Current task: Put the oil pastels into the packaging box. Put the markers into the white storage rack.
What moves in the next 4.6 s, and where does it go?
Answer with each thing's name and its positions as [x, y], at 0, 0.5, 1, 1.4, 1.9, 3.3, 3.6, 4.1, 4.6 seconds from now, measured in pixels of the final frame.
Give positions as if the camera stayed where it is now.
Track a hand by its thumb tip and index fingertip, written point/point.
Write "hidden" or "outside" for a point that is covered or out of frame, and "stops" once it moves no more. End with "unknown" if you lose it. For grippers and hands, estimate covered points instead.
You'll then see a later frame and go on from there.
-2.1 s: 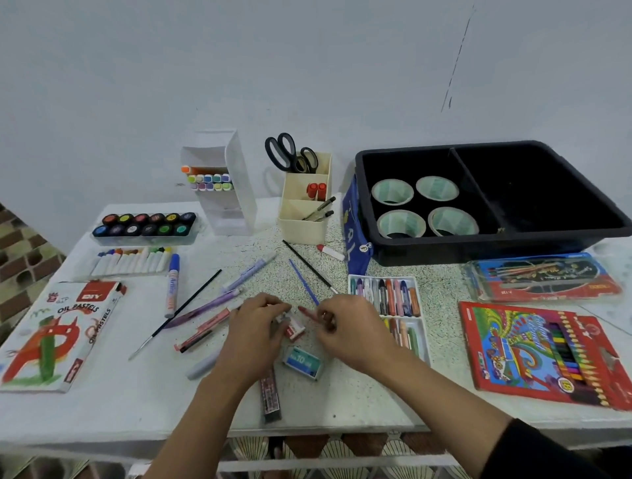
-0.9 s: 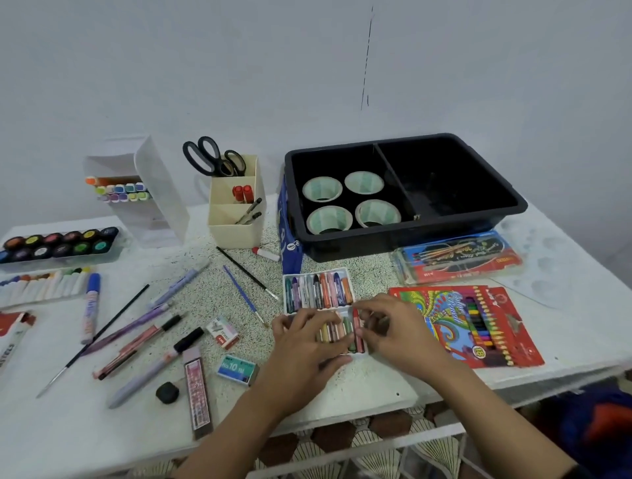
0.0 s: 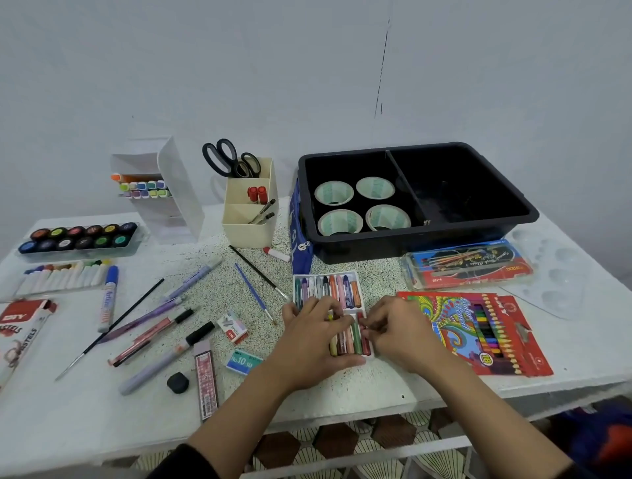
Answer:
small red and white box: [233, 327] [233, 327] [213, 307] [139, 256] [131, 245] [165, 226] stops
small blue-green staple box: [244, 362] [244, 362] [227, 336] [180, 264] [165, 240] [176, 224] stops
white marker with blue cap: [109, 298] [109, 298] [109, 298] [109, 298] [109, 298] [109, 298] [109, 298] [109, 298] [96, 293]
left hand: [367, 356]/[354, 318] [224, 320]/[244, 303] [219, 313]/[224, 298] [147, 262]/[148, 252] [143, 244]/[141, 241] [160, 226]/[170, 222] [162, 228]/[171, 230] [134, 236]/[145, 235] [117, 291]/[114, 278]
right hand: [367, 331]/[361, 329] [280, 335]/[281, 332] [227, 346]/[238, 335] [175, 269]/[183, 267] [157, 242]/[161, 239] [177, 229]/[181, 227] [177, 229]/[180, 228] [173, 237]/[171, 222] [146, 289]/[143, 283]

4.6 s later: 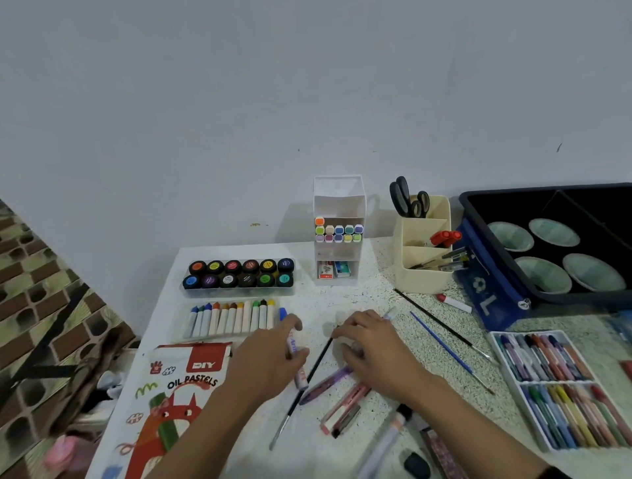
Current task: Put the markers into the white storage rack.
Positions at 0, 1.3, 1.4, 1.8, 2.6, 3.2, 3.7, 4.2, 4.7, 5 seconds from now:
white marker with blue cap: [292, 346] [426, 238] [428, 235] [435, 232] [435, 232] [444, 230] [452, 229] [440, 230] [434, 237] [428, 238]
white marker with black cap: [384, 441] [384, 441] [384, 441] [384, 441] [446, 276] [433, 216] [433, 236] [422, 234] [418, 232] [414, 239]
left hand: [310, 344]/[303, 328] [427, 243]/[426, 239] [426, 245]/[424, 240] [425, 255]/[423, 246] [395, 273]/[405, 273] [411, 274]/[417, 272] [419, 259]/[417, 251] [441, 240]/[434, 218] [430, 241]/[433, 231] [427, 248]/[429, 235]
right hand: [342, 343]/[330, 334] [454, 296]/[429, 270] [452, 297]/[429, 271] [426, 340]/[414, 328] [470, 255]/[467, 250] [429, 212]/[430, 205] [439, 235]/[442, 218] [438, 240]/[435, 206] [438, 239]/[431, 230] [437, 247]/[431, 222]

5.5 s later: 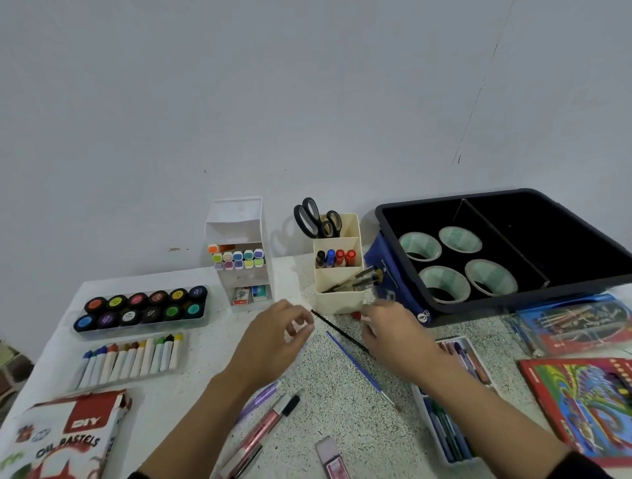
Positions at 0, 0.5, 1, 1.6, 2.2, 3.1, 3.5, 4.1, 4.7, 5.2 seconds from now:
red oil pastel in white wrapper: [361, 317] [353, 323] [295, 334] [260, 328] [221, 333] [169, 350] [171, 362] [175, 359] [179, 356] [179, 356]
clear tray of white-wrapped oil pastels: [127, 360] [127, 360] [137, 362] [207, 356] [199, 358] [206, 355] [206, 355] [204, 356] [203, 358] [200, 361]
oil pastels packaging box: [64, 439] [64, 439] [64, 439] [64, 439] [64, 439] [64, 439] [64, 439] [64, 439] [64, 439] outside
left hand: [314, 327]/[315, 326] [229, 358]/[232, 353] [192, 374]/[180, 368] [227, 362]/[227, 328] [198, 380]/[194, 341] [138, 359]/[154, 347] [152, 356]/[157, 348] [167, 356]/[180, 333] [175, 383]/[192, 341] [102, 383]/[104, 364]
right hand: [364, 317]/[362, 316] [358, 325]/[353, 313] [292, 337]/[282, 323] [259, 334]/[247, 314] [218, 338]/[205, 331] [149, 348]/[154, 336] [147, 355]/[156, 349] [237, 352]/[235, 351] [219, 369]/[227, 348] [212, 363]/[212, 344]

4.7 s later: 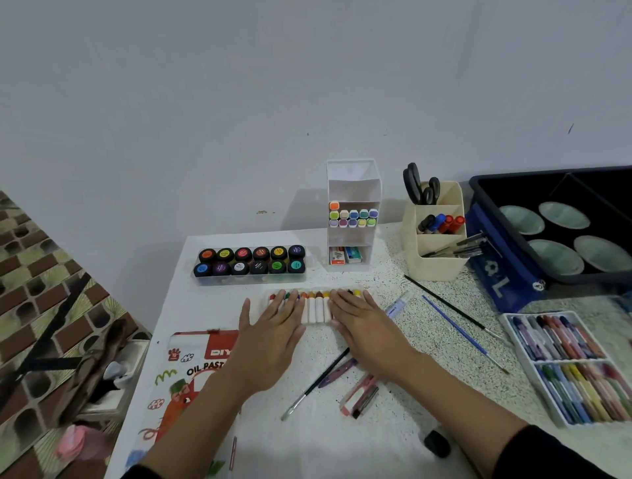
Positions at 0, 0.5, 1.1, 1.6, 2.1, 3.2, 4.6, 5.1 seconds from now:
clear tray of white-wrapped oil pastels: [316, 307] [315, 309] [325, 307] [332, 305] stops
lavender marker: [396, 307] [396, 307] [396, 307] [396, 307] [396, 307] [410, 322] [352, 189] [363, 204]
pink marker: [357, 394] [357, 394] [357, 394] [357, 394] [361, 388] [436, 291] [394, 189] [387, 205]
purple pen: [338, 373] [338, 373] [338, 373] [338, 373] [364, 352] [305, 354] [324, 329] [324, 329]
long black paintbrush: [321, 379] [321, 379] [321, 379] [321, 379] [346, 350] [298, 364] [317, 349] [317, 349]
oil pastels packaging box: [185, 400] [200, 410] [210, 394] [252, 376] stops
left hand: [301, 324]/[302, 292] [238, 319]/[233, 304] [254, 337]/[244, 310] [342, 341]/[340, 344] [361, 359]/[362, 355] [392, 329]/[390, 318] [349, 193]/[334, 193] [365, 212]/[356, 201]
right hand: [334, 317]/[329, 302] [326, 312]/[323, 296] [342, 322]/[331, 302] [397, 313]/[389, 309] [384, 380]/[375, 367] [427, 311]/[436, 294] [380, 189]/[391, 191] [369, 199]/[387, 204]

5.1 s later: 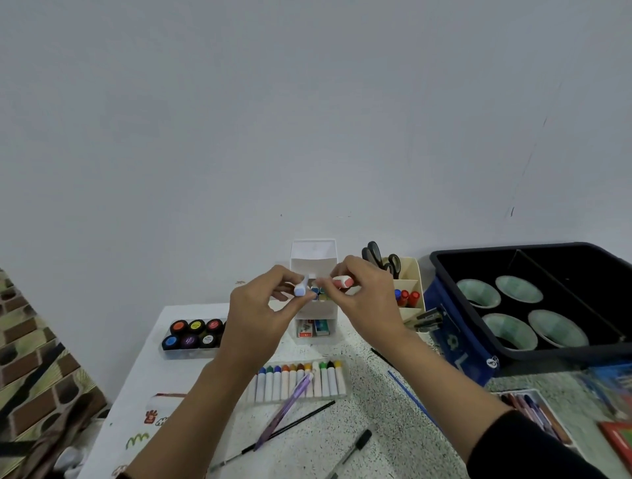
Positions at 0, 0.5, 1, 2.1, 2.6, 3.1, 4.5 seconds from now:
pink marker: [341, 282] [340, 281] [336, 284] [318, 280] [312, 279] stops
left hand: [312, 292]/[304, 282] [313, 289]/[306, 278] [304, 294]/[297, 283] [298, 277]/[304, 274] [296, 277]/[303, 278] [296, 279]/[302, 273] [289, 278]/[294, 266]
right hand: [321, 278]/[337, 283] [326, 278]/[334, 278] [330, 286]/[325, 277] [322, 281]/[317, 276] [316, 279]/[311, 276] [318, 281]/[308, 282] [303, 282]/[303, 278]

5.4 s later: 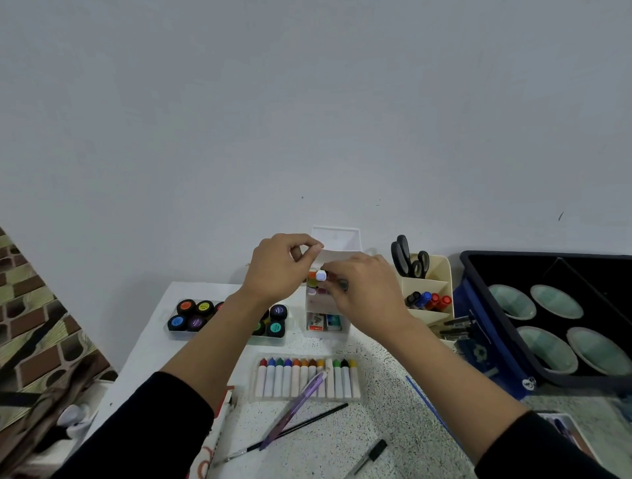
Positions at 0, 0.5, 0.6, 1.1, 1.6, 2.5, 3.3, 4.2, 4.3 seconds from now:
lavender marker: [321, 276] [336, 284] stops
white storage rack: [331, 281] [335, 285] [336, 285] [336, 286] [336, 287] [338, 287] [346, 285] stops
left hand: [319, 244]/[323, 247] [324, 251]/[324, 258] [323, 250]/[322, 260] [326, 253]/[322, 267] [321, 263]/[326, 240] [321, 276]/[330, 271] [340, 275]/[340, 266] [337, 273]/[345, 273] [337, 271]/[344, 271]
right hand: [322, 278]/[325, 284] [332, 285]/[335, 281] [337, 285]/[338, 276] [326, 296]/[327, 280] [345, 283]/[343, 279] [340, 281]/[339, 277] [372, 292]/[374, 268] [352, 272]/[369, 272] [353, 272]/[369, 273]

